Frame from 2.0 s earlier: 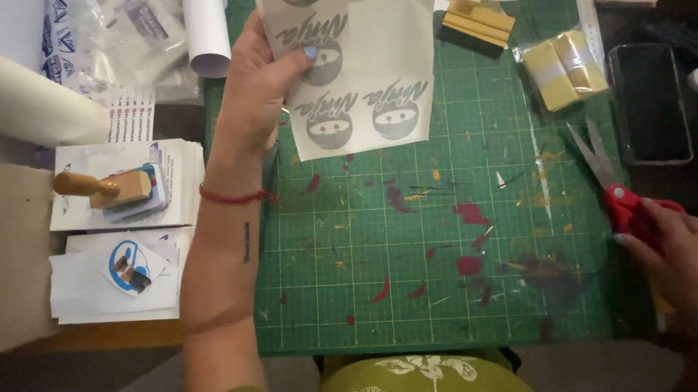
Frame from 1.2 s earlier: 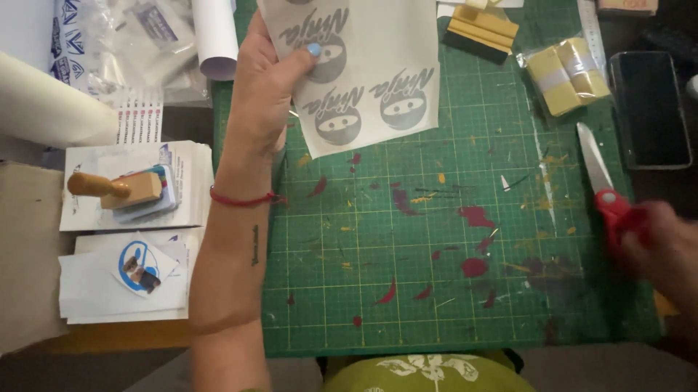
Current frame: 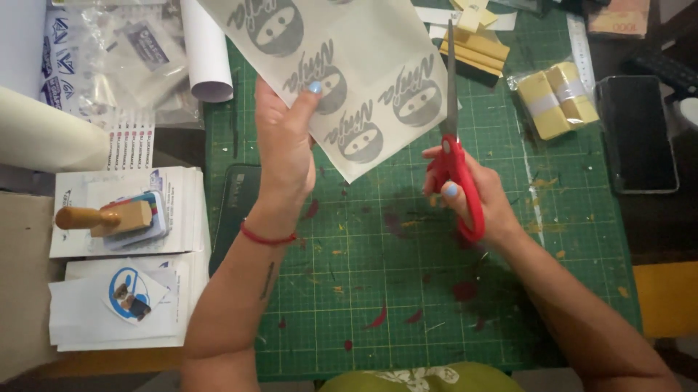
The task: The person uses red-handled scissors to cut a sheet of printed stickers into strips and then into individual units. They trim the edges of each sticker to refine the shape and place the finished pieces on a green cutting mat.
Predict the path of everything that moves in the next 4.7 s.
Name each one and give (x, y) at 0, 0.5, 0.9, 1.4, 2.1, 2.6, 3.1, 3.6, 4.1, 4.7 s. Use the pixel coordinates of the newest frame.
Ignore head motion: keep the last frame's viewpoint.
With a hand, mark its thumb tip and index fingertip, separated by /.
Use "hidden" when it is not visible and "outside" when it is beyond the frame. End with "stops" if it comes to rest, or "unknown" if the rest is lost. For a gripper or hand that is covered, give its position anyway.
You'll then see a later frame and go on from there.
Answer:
red-handled scissors: (452, 147) (460, 142) (466, 143) (466, 143) (480, 177) (489, 186) (455, 200) (453, 199) (456, 198) (457, 192)
ninja sticker sheet / four-sticker strip: (338, 71) (341, 69) (345, 69) (339, 69) (331, 104) (319, 109) (368, 123) (383, 127) stops
left hand: (317, 87)/(287, 50) (320, 91)/(294, 56) (327, 90)/(297, 52) (321, 88)/(290, 47) (301, 86)/(278, 41) (281, 87)/(263, 44) (329, 103)/(322, 51) (346, 109)/(345, 70) stops
right hand: (445, 184)/(424, 161) (444, 187)/(438, 166) (449, 183)/(447, 171) (445, 181)/(447, 176) (489, 216)/(474, 206) (522, 229)/(464, 203) (467, 246)/(443, 210) (464, 243)/(439, 210) (466, 242)/(442, 208) (473, 238)/(456, 213)

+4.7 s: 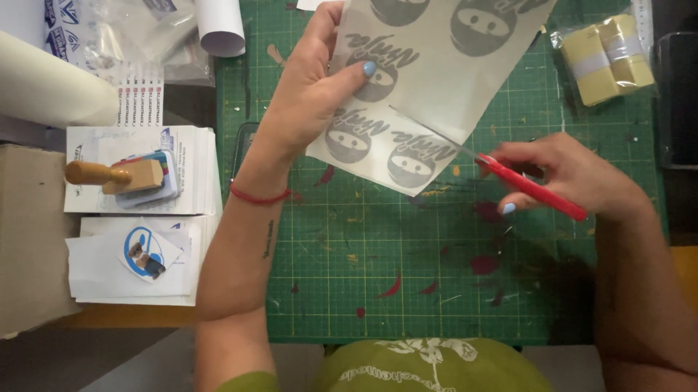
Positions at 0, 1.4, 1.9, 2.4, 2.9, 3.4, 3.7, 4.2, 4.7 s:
red-handled scissors: (485, 161) (482, 164) (488, 168) (582, 94) (528, 133) (534, 99) (516, 106) (552, 97) (492, 136)
ninja sticker sheet / four-sticker strip: (417, 81) (414, 78) (418, 77) (379, 56) (420, 95) (409, 98) (418, 97) (407, 63) (370, 14)
left hand: (374, 62)/(374, 16) (370, 61)/(369, 23) (371, 62)/(368, 23) (338, 64)/(324, 9) (435, 100)/(434, 43) (375, 105)/(342, 111) (383, 83)/(363, 81) (378, 75)/(373, 23) (327, 27)/outside
right hand: (499, 210)/(481, 184) (492, 210)/(493, 190) (501, 210)/(482, 196) (563, 126)/(564, 107) (539, 179)/(484, 159) (532, 131)/(485, 106) (512, 134)/(473, 113) (523, 132)/(503, 112) (482, 174)/(454, 150)

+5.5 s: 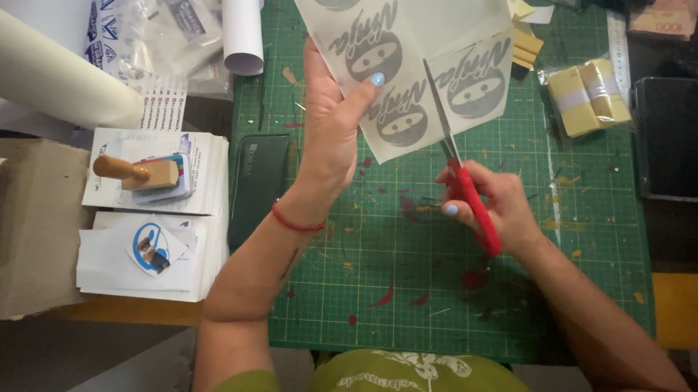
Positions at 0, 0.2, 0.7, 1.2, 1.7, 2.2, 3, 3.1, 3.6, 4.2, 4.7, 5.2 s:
red-handled scissors: (458, 169) (460, 169) (463, 167) (464, 167) (465, 168) (478, 170) (478, 168) (479, 169) (463, 173) (472, 169) (482, 164) (481, 162)
ninja sticker sheet / four-sticker strip: (409, 57) (407, 58) (408, 59) (407, 60) (408, 61) (435, 68) (432, 66) (431, 67) (415, 68) (432, 84) (438, 94) (434, 93)
left hand: (376, 77)/(332, 20) (376, 77)/(332, 20) (377, 79)/(335, 25) (377, 79)/(332, 22) (381, 81)/(342, 27) (410, 104)/(383, 53) (411, 104)/(381, 48) (413, 103)/(388, 51) (382, 84)/(382, 62) (415, 92)/(409, 79) (423, 104)/(420, 91) (420, 101)/(419, 87)
right hand: (446, 204)/(440, 188) (447, 204)/(443, 190) (452, 204)/(449, 193) (451, 205)/(451, 193) (454, 205)/(452, 197) (458, 203)/(451, 195) (457, 200)/(456, 194) (458, 198)/(454, 190) (447, 202)/(440, 189) (448, 210)/(449, 203) (444, 204)/(457, 190) (450, 197)/(454, 196)

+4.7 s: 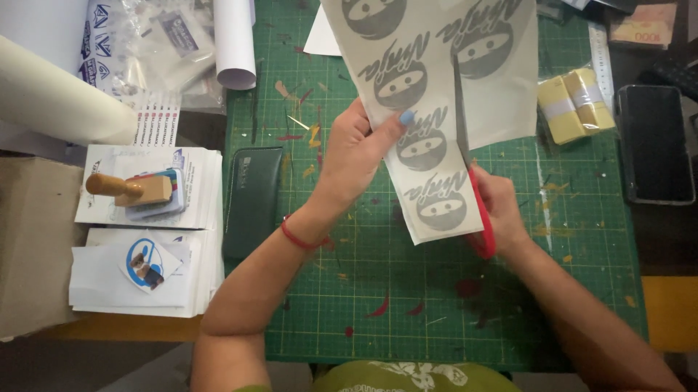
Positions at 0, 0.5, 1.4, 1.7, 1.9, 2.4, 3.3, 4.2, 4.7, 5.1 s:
ninja sticker sheet / four-sticker strip: (425, 103) (421, 102) (417, 97) (424, 117) (428, 121) (426, 120) (424, 165) (439, 182) (438, 181) (391, 143)
left hand: (410, 113)/(407, 101) (408, 110)/(407, 97) (407, 111)/(406, 92) (427, 134)/(427, 116) (429, 137)/(433, 121) (430, 137)/(433, 119) (413, 117)/(422, 122) (432, 130)/(440, 140) (433, 130)/(441, 141) (400, 111)/(407, 108)
right hand: (435, 210)/(448, 196) (441, 203)/(445, 201) (438, 195)/(443, 197) (443, 190)/(451, 193) (440, 187)/(450, 192) (442, 187)/(452, 194) (432, 198)/(440, 203) (446, 192)/(443, 202) (448, 182)/(447, 200) (449, 185)/(443, 201)

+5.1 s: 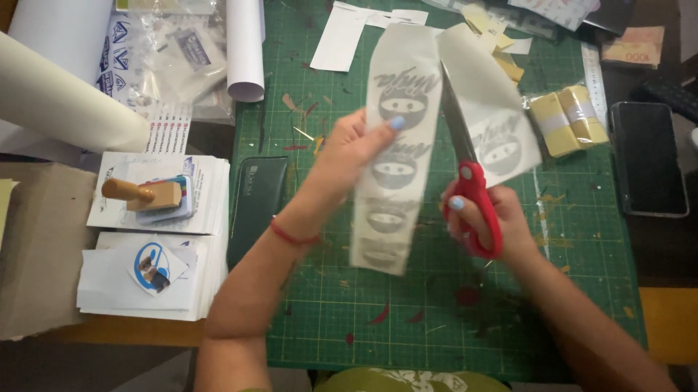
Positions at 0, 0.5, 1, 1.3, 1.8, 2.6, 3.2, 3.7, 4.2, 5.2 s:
red-handled scissors: (469, 174) (519, 218) (505, 211) (515, 211) (509, 203) (498, 192) (494, 192) (494, 190) (496, 191) (498, 185)
ninja sticker sheet / four-sticker strip: (396, 158) (336, 143) (359, 173) (358, 163) (376, 180) (382, 199) (383, 202) (381, 201) (383, 203) (385, 206)
ninja sticker piece with blank backing: (491, 109) (498, 140) stops
left hand: (405, 127)/(412, 125) (355, 117)/(367, 106) (377, 154)/(389, 129) (373, 139)/(386, 114) (390, 160)/(411, 136) (405, 174)/(427, 151) (407, 179)/(431, 158) (407, 177)/(434, 155) (408, 178)/(434, 153) (410, 177)/(437, 148)
right hand: (451, 199)/(446, 214) (564, 256)/(503, 258) (523, 259)/(502, 253) (543, 253)/(492, 241) (514, 247)/(491, 237) (504, 240)/(480, 219) (498, 235)/(479, 220) (497, 233)/(479, 217) (499, 233)/(486, 220) (498, 228)/(499, 224)

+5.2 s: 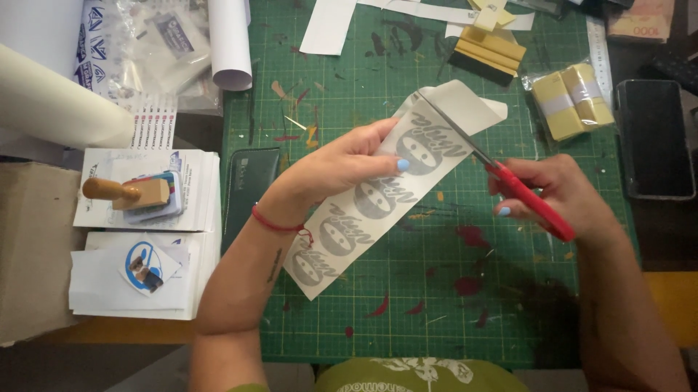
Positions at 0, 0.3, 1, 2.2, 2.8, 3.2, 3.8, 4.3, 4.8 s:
red-handled scissors: (496, 169) (499, 169) (525, 146) (601, 129) (589, 119) (572, 120) (532, 147) (496, 195) (482, 173)
ninja sticker sheet / four-sticker strip: (380, 194) (380, 193) (384, 215) (389, 247) stops
ninja sticker piece with blank backing: (492, 110) (492, 110) (492, 110) (388, 84) (430, 70) (402, 129) (389, 142) (368, 119) (402, 141)
left hand: (404, 163)/(432, 131) (406, 163)/(433, 131) (417, 192)/(441, 174) (362, 85)/(362, 82) (340, 67)/(358, 51) (372, 94)/(388, 91) (374, 104)/(399, 76) (351, 81)/(358, 33) (390, 104)/(402, 46)
right hand: (496, 213)/(497, 209) (499, 215)/(498, 205) (516, 181)/(511, 181) (594, 168)/(551, 166) (578, 145)/(529, 130) (550, 144)/(517, 132) (515, 180)/(487, 167) (510, 238)/(491, 230) (480, 211)/(456, 194)

